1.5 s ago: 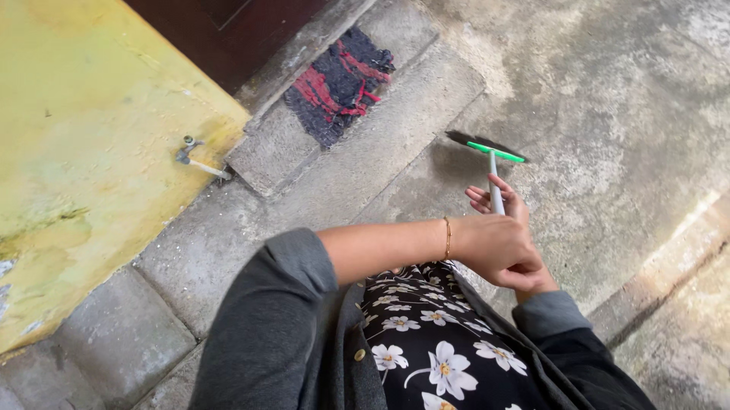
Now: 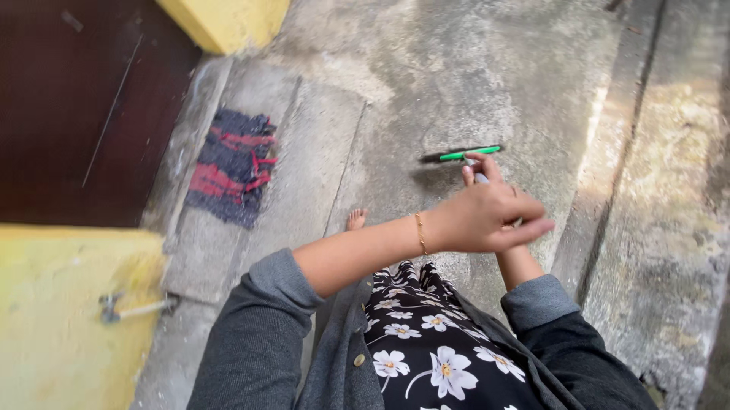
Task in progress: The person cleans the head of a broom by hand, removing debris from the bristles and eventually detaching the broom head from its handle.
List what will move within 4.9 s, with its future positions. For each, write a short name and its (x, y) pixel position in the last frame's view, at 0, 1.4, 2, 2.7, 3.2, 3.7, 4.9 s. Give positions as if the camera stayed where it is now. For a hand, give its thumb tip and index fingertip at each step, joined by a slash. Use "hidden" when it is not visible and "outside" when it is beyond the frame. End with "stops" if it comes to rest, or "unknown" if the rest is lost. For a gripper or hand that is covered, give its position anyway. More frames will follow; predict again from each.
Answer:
green broom with black bristles and grey handle: (463, 155) (482, 94) (454, 170) (454, 154) (445, 107) (451, 116) (605, 216)
left hand: (545, 232)/(536, 227) (487, 79)/(453, 96) (449, 128)/(433, 137) (479, 88)/(441, 104) (473, 146)/(458, 153) (519, 26)/(476, 49) (611, 164)/(568, 171)
right hand: (466, 169)/(472, 157) (457, 129)/(460, 129) (429, 175)/(432, 177) (446, 170)/(449, 176) (439, 145)/(441, 150) (473, 132)/(479, 137) (546, 209)/(549, 214)

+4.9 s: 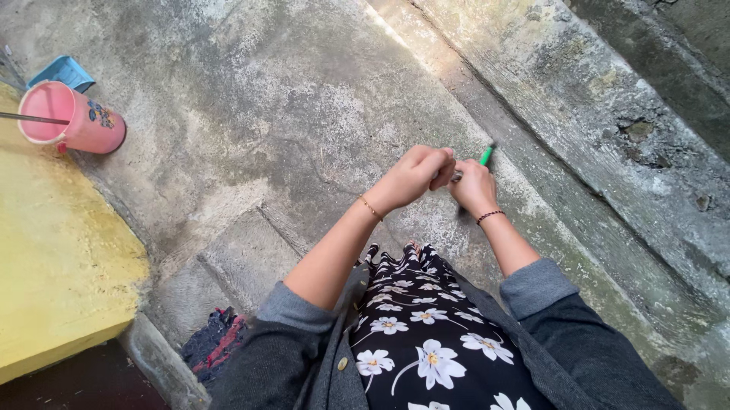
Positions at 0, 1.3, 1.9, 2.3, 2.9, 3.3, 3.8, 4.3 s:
green broom with black bristles and grey handle: (485, 157) (498, 154) (407, 157) (494, 115) (446, 110) (411, 62) (427, 88) (383, 69)
left hand: (447, 153)/(431, 183) (469, 162)/(455, 186) (505, 168)/(485, 188) (493, 117)/(471, 147) (453, 115)/(448, 132) (459, 40)/(441, 78) (436, 104)/(435, 119) (471, 54)/(443, 96)
right hand: (448, 177)/(454, 175) (455, 173)/(459, 167) (432, 169)/(426, 164) (462, 148)/(467, 141) (424, 148)/(423, 146) (412, 103)/(415, 97) (413, 126)/(411, 124) (400, 87)/(409, 92)

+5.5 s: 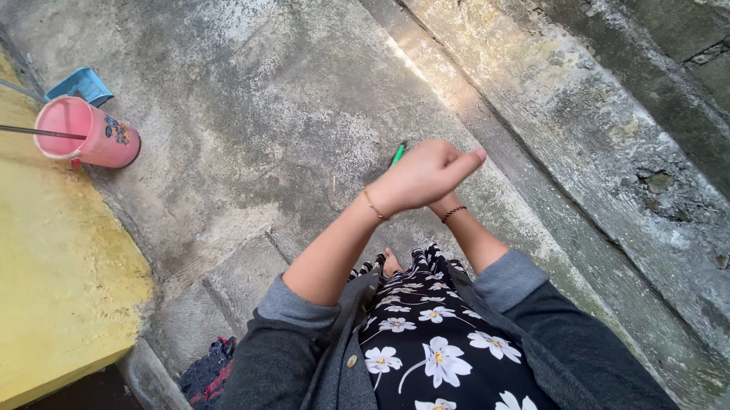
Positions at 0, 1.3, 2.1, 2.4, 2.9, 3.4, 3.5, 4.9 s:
green broom with black bristles and grey handle: (398, 155) (443, 159) (382, 137) (486, 114) (481, 102) (508, 111) (536, 103) (553, 55)
left hand: (477, 158)/(436, 185) (402, 143)/(385, 168) (485, 173)/(465, 193) (491, 132)/(479, 148) (524, 111)/(512, 131) (584, 13)/(549, 53) (588, 7)/(553, 45) (566, 11)/(547, 47)
right hand: (401, 168)/(404, 157) (407, 172)/(412, 169) (409, 163)/(412, 154) (460, 148)/(463, 145) (461, 135)/(458, 140) (486, 86)/(486, 82) (500, 89)/(502, 80) (510, 94)/(512, 94)

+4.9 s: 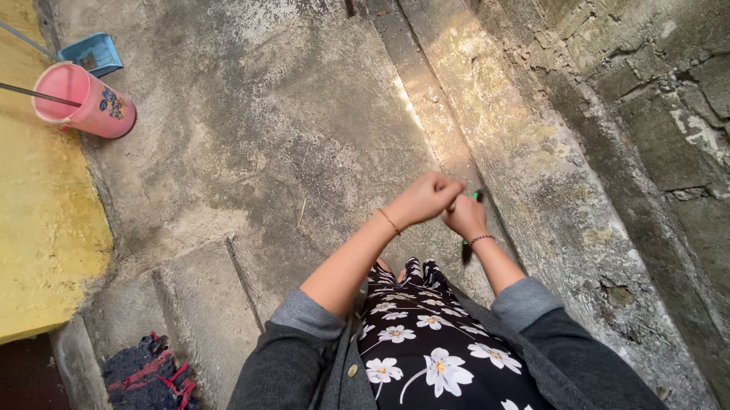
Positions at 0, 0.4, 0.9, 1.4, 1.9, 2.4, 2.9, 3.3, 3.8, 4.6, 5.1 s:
green broom with black bristles and grey handle: (476, 197) (435, 171) (355, 130) (402, 148) (314, 158) (390, 133) (314, 161) (323, 116) (355, 120) (366, 154) (333, 285)
left hand: (464, 184)/(448, 206) (439, 179)/(429, 196) (463, 197)/(448, 207) (400, 155)/(385, 178) (411, 172)/(400, 189) (364, 155)/(360, 175) (387, 180)/(376, 189) (398, 148)/(385, 163) (427, 105)/(413, 126) (315, 111)/(327, 142) (390, 141)/(384, 148)
right hand: (445, 207)/(450, 206) (418, 196)/(420, 193) (384, 167)/(396, 155) (398, 171)/(406, 171) (356, 175)/(359, 171) (388, 162)/(392, 168) (342, 177)/(345, 172) (350, 134)/(353, 136) (372, 130)/(377, 132) (317, 169)/(314, 160) (346, 230)/(353, 225)

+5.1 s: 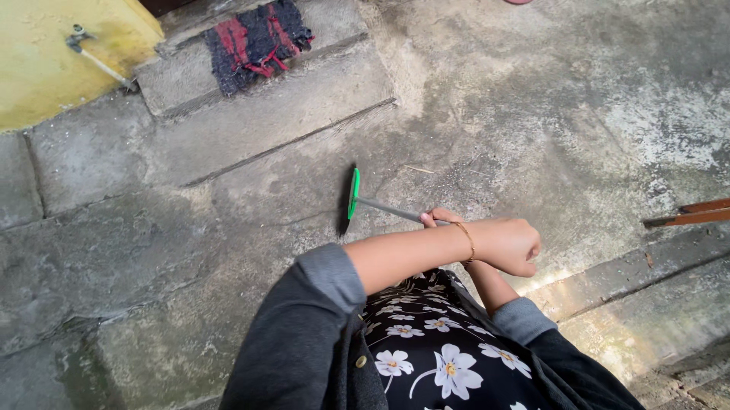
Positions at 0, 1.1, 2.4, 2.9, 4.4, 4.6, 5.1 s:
green broom with black bristles and grey handle: (371, 203) (466, 212) (492, 263) (393, 238) (450, 173) (422, 174) (394, 188)
left hand: (530, 267)/(520, 261) (617, 240)/(596, 244) (540, 225)/(530, 220) (530, 204)/(520, 198) (381, 234)/(374, 212) (379, 225)/(372, 205) (371, 216)/(364, 199)
right hand: (422, 216)/(426, 223) (493, 198)/(498, 208) (471, 208)/(472, 190) (429, 211)/(434, 204) (447, 180)/(447, 182) (434, 179)/(430, 183) (415, 181)/(416, 183)

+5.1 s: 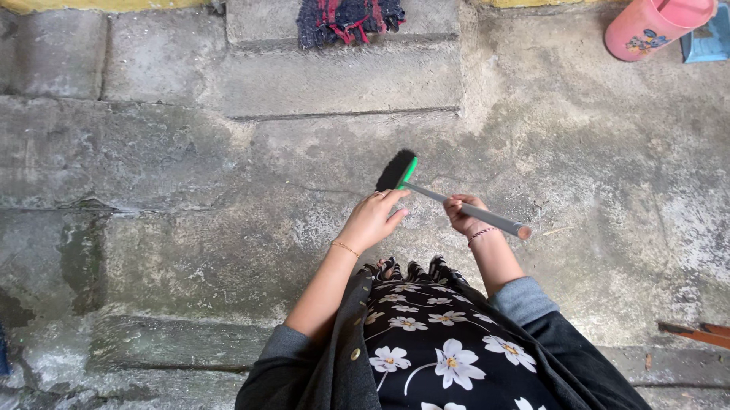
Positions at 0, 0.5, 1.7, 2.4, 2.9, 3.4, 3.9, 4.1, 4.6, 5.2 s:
green broom with black bristles and grey handle: (431, 195) (490, 189) (480, 149) (466, 127) (496, 126) (513, 127) (485, 140) (517, 146) (550, 129) (500, 134)
left hand: (407, 212)/(406, 194) (384, 206)/(385, 188) (450, 142)/(443, 127) (476, 138)/(470, 122) (472, 145)/(465, 130) (486, 136)/(482, 122) (499, 129)/(497, 113) (500, 132)/(495, 117) (501, 134)/(497, 120) (513, 129)/(510, 114)
right hand: (454, 195)/(454, 198) (496, 193)/(494, 195) (509, 146)/(506, 148) (485, 127)/(480, 131) (518, 125)/(519, 126) (523, 133)/(519, 137) (509, 143)/(504, 146) (544, 149)/(539, 152) (541, 145)/(540, 148) (524, 137)/(525, 138)

